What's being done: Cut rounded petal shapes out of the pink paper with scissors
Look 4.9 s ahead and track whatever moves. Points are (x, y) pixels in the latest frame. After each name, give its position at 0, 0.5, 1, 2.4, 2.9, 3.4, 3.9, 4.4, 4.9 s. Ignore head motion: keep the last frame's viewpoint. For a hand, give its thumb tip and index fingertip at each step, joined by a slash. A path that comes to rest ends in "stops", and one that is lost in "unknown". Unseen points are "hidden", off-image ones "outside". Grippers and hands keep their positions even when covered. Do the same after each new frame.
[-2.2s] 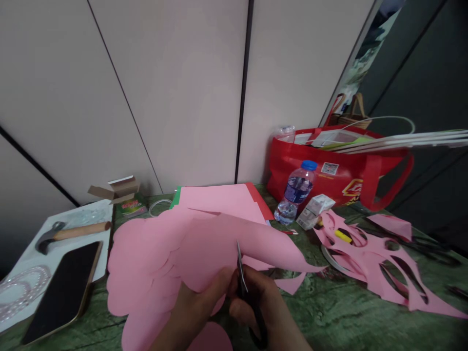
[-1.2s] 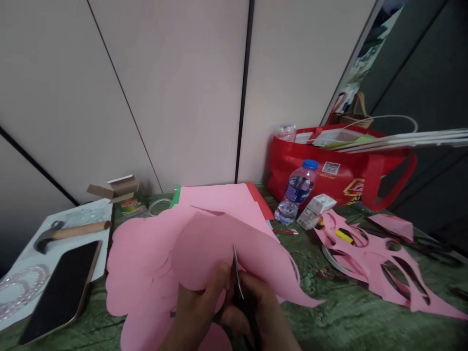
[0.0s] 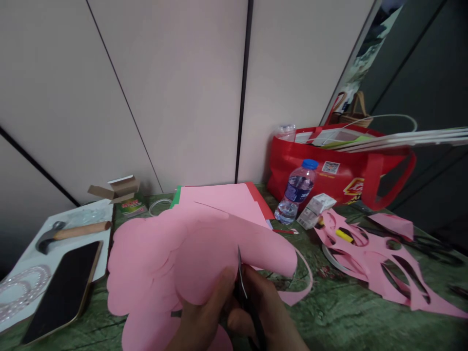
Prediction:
pink paper sheet with cutouts: (233, 250) (232, 250) (231, 249) (239, 246) (236, 245) (235, 243) (227, 243) (223, 244) (232, 242)
left hand: (232, 265)/(224, 301) (231, 266)/(224, 296) (229, 264)/(220, 293) (227, 264)/(220, 279) (227, 263)/(221, 275) (227, 262)/(221, 267) (222, 260)/(219, 275) (225, 259)/(217, 274) (227, 262)/(223, 279)
right hand: (238, 329)/(220, 282) (232, 325)/(220, 289) (225, 325)/(224, 295) (226, 323)/(227, 291) (230, 320)/(229, 292) (233, 323)/(231, 298) (230, 323)/(230, 297) (222, 330)/(226, 295) (231, 316)/(231, 291)

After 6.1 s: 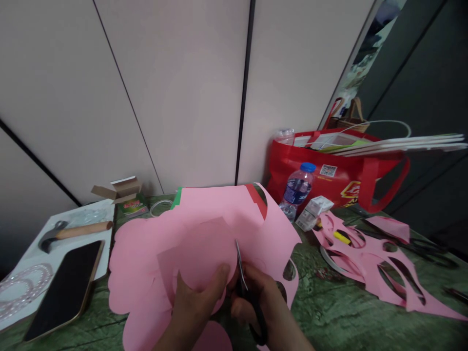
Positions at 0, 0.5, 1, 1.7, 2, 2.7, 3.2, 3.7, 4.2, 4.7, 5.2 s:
pink paper sheet with cutouts: hidden hidden (239, 237) (234, 238) (237, 239) (175, 278) stops
right hand: (228, 312)/(233, 294) (221, 308)/(232, 294) (219, 307)/(233, 294) (221, 303)/(229, 294) (218, 308)/(227, 298) (236, 311)/(231, 282) (227, 320)/(231, 283) (231, 309)/(234, 284) (221, 310)/(232, 285) (224, 308)/(232, 291) (221, 306)/(231, 290)

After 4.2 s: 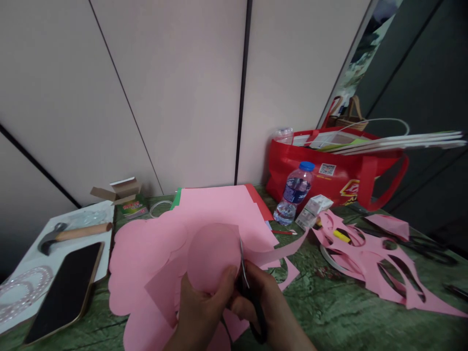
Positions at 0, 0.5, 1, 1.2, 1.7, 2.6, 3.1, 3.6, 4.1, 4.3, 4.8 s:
round pink paper petal: (214, 256) (211, 254) (210, 252) (210, 252) (208, 249) (220, 255) (218, 253) (216, 251) stops
left hand: (231, 264)/(228, 273) (231, 262)/(226, 295) (228, 261)/(225, 285) (227, 260)/(224, 270) (222, 256)/(214, 296) (237, 265)/(229, 270) (234, 262)/(228, 268) (231, 261)/(226, 274) (229, 260)/(222, 289) (227, 260)/(220, 292) (239, 269)/(239, 292)
right hand: (221, 310)/(232, 285) (224, 308)/(232, 292) (221, 306)/(231, 290) (222, 304)/(233, 294) (220, 306)/(231, 295) (229, 298)/(232, 280) (228, 304)/(233, 283) (226, 301)/(234, 287) (224, 299)/(232, 287) (222, 305)/(233, 289) (221, 299)/(230, 291)

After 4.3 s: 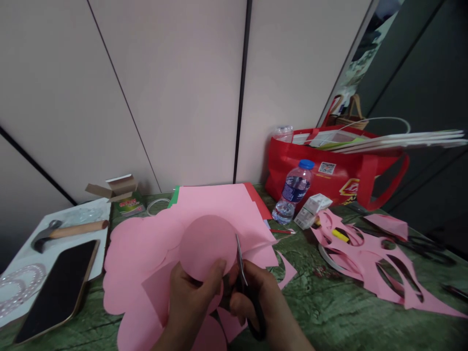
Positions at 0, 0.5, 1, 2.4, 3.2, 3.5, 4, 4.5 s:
left hand: (223, 259)/(215, 292) (235, 269)/(235, 292) (229, 263)/(228, 268) (225, 261)/(221, 285) (227, 264)/(228, 272) (227, 262)/(228, 273) (224, 263)/(223, 277) (223, 260)/(219, 289)
right hand: (218, 306)/(229, 289) (217, 299)/(225, 291) (215, 316)/(231, 286) (222, 318)/(230, 291) (229, 316)/(228, 285) (231, 317)/(226, 286) (219, 318)/(228, 289) (223, 319)/(231, 287)

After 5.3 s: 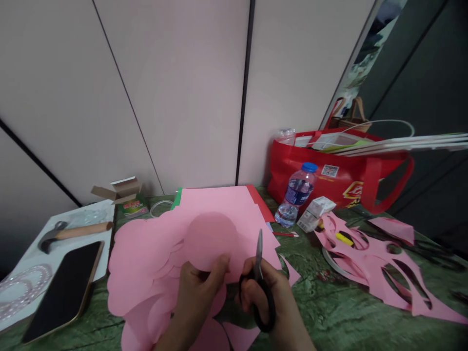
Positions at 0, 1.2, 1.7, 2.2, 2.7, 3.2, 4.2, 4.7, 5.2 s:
black-handled scissors: (258, 273) hidden hidden (334, 260) (265, 247) (268, 251) (307, 249) (294, 250) (283, 269)
pink paper sheet with cutouts: (172, 307) (172, 307) (225, 289) (211, 254) (209, 249) (244, 245) (269, 249) (256, 257) (235, 250)
round pink paper petal: hidden outside outside outside outside outside outside (167, 275) hidden
left hand: (227, 256)/(217, 289) (220, 260)/(224, 254) (233, 307)/(219, 258) (200, 235)/(211, 237) (165, 226)/(199, 229) (217, 243)/(227, 262) (237, 343)/(243, 330) (170, 267)/(179, 258) (220, 255)/(214, 250)

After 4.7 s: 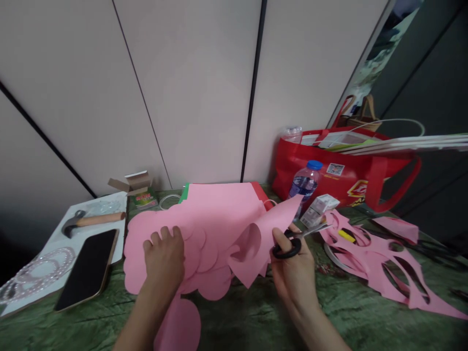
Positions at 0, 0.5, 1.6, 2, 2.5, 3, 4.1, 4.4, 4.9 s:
black-handled scissors: (296, 239) (285, 254) (241, 269) (240, 271) (241, 271) (247, 262) (254, 262) (251, 260) (254, 257)
pink paper sheet with cutouts: (262, 239) (242, 232) (205, 233) (206, 235) (204, 233) (198, 231) (216, 240) (214, 238) (217, 236)
left hand: (181, 251)/(188, 244) (227, 241)/(222, 237) (218, 238)/(214, 245) (219, 242)/(216, 243) (217, 239)/(216, 242) (212, 237)/(211, 239) (230, 250)/(229, 257) (230, 251)/(230, 256) (231, 242)/(228, 247)
right hand: (276, 228)/(287, 225) (256, 247)/(267, 252) (226, 296)/(229, 285) (232, 306)/(226, 270) (225, 303)/(227, 268) (245, 292)/(226, 246) (255, 294)/(226, 251) (251, 288)/(225, 250) (251, 281)/(233, 259)

